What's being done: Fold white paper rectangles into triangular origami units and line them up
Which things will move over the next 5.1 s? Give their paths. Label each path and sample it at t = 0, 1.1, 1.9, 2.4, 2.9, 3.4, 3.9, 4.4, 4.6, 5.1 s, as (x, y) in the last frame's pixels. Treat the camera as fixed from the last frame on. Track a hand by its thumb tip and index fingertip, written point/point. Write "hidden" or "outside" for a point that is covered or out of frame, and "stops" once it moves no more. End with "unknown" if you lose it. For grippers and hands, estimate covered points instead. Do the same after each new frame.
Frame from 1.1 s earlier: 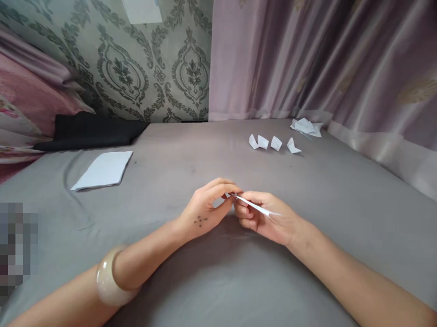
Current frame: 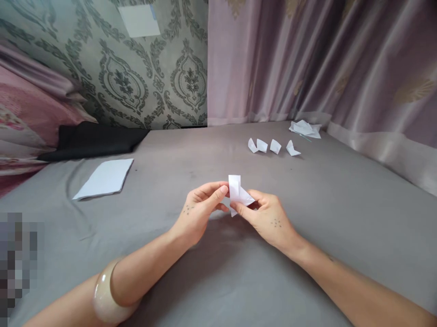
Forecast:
folded white paper: (238, 194) (231, 189) (232, 192) (233, 192) (235, 196) (232, 210) (233, 210) (231, 216) stops
left hand: (228, 189)/(232, 188) (227, 188)/(231, 184) (232, 191)/(236, 187) (233, 191)/(238, 187) (235, 194)/(240, 189) (230, 188)/(234, 192) (229, 190)/(231, 194) (230, 192)/(229, 197) (228, 193)/(227, 199) (229, 189)/(229, 197)
right hand: (233, 202)/(236, 208) (239, 203)/(230, 181) (238, 195)/(231, 191) (238, 196)/(228, 192) (238, 192)/(232, 194) (234, 197)/(236, 205) (228, 197)/(232, 201) (232, 196)/(231, 198) (232, 199)/(229, 200) (241, 201)/(229, 200)

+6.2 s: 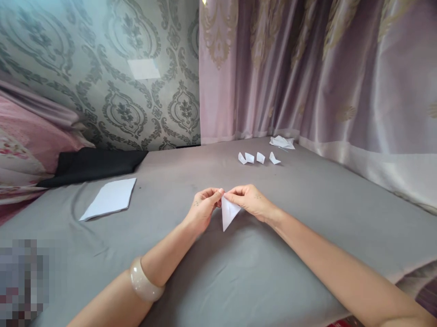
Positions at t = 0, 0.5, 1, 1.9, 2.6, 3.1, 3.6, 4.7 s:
folded white paper: (229, 211) (231, 215) (230, 214) (234, 206) (236, 207) (232, 205) (222, 199) (223, 201)
left hand: (226, 189)/(223, 198) (228, 193)/(226, 199) (228, 193)/(226, 199) (232, 198)/(233, 201) (234, 199)/(236, 202) (234, 204)/(238, 199) (227, 203)/(227, 187) (227, 196)/(229, 191)
right hand: (224, 194)/(225, 202) (226, 199)/(228, 204) (226, 198)/(228, 204) (236, 190)/(235, 194) (238, 188)/(238, 192) (233, 194)/(232, 200) (229, 202)/(232, 195) (232, 200)/(236, 209)

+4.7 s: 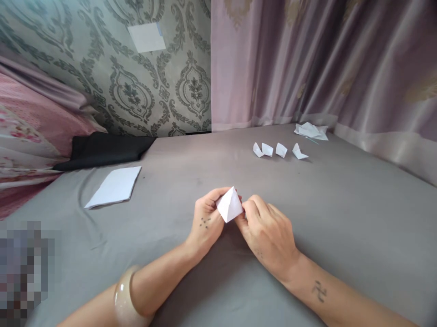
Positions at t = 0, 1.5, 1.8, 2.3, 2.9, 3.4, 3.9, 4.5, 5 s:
folded white paper: (230, 205) (242, 227) (265, 259) (258, 242) (240, 213) (245, 224) (237, 212) (241, 218) (242, 208)
left hand: (235, 202)/(238, 195) (244, 213)/(244, 213) (240, 215)/(241, 212) (249, 234)/(265, 237) (234, 212)/(237, 207) (240, 210)/(248, 210) (239, 201)/(242, 203) (242, 205)/(245, 212) (244, 208)/(239, 214)
right hand: (241, 207)/(246, 218) (248, 196)/(243, 203) (243, 203)/(243, 210) (249, 197)/(249, 202) (246, 201)/(243, 209) (249, 207)/(247, 216) (246, 204)/(240, 204) (243, 212)/(242, 219) (240, 212)/(237, 215)

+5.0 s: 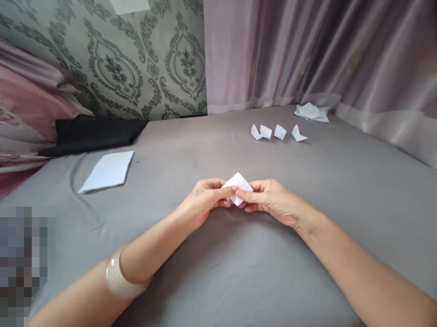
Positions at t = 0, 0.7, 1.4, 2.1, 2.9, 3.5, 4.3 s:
folded white paper: (238, 188) (242, 188) (239, 189) (228, 184) stops
left hand: (239, 188)/(235, 194) (240, 186)/(232, 196) (239, 185)/(235, 191) (220, 179)/(224, 182) (223, 187)/(225, 189) (218, 180)/(218, 186) (219, 182)/(218, 184)
right hand: (236, 192)/(233, 195) (238, 196)/(239, 197) (238, 191)/(239, 198) (235, 183)/(242, 188) (236, 191)/(228, 189) (238, 180)/(236, 187) (237, 179)/(241, 188)

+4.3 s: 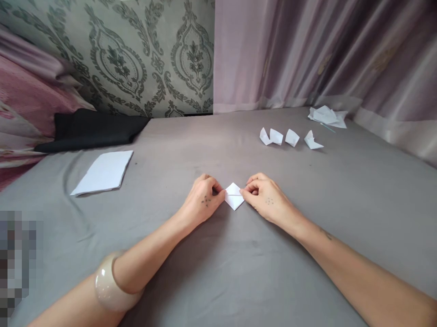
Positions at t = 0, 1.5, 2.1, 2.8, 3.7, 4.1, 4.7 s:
left hand: (222, 192)/(222, 194) (214, 202)/(221, 204) (218, 205)/(231, 198) (215, 192)/(225, 185) (230, 193)/(232, 193) (226, 200)/(225, 204) (222, 192)/(223, 198)
right hand: (242, 191)/(247, 201) (235, 203)/(229, 195) (236, 195)/(232, 193) (239, 190)/(238, 189) (246, 191)/(237, 193) (244, 200)/(239, 202) (243, 191)/(242, 198)

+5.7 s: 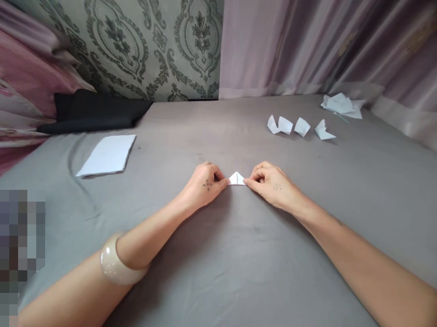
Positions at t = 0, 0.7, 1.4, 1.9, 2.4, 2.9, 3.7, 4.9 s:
folded white paper: (237, 179) (238, 178) (235, 178) (234, 178) (230, 179) (238, 179) (239, 163) (242, 163)
left hand: (227, 180)/(223, 183) (230, 184)/(239, 188) (220, 190)/(226, 191) (209, 195)/(226, 190) (217, 176)/(229, 180) (226, 181)/(232, 174) (244, 165)/(237, 171) (241, 165)/(239, 163)
right hand: (245, 180)/(253, 189) (247, 193)/(236, 193) (238, 195)/(234, 182) (234, 191)/(233, 174) (235, 178)/(234, 180) (237, 181)/(236, 175) (244, 166)/(239, 165) (255, 169)/(247, 167)

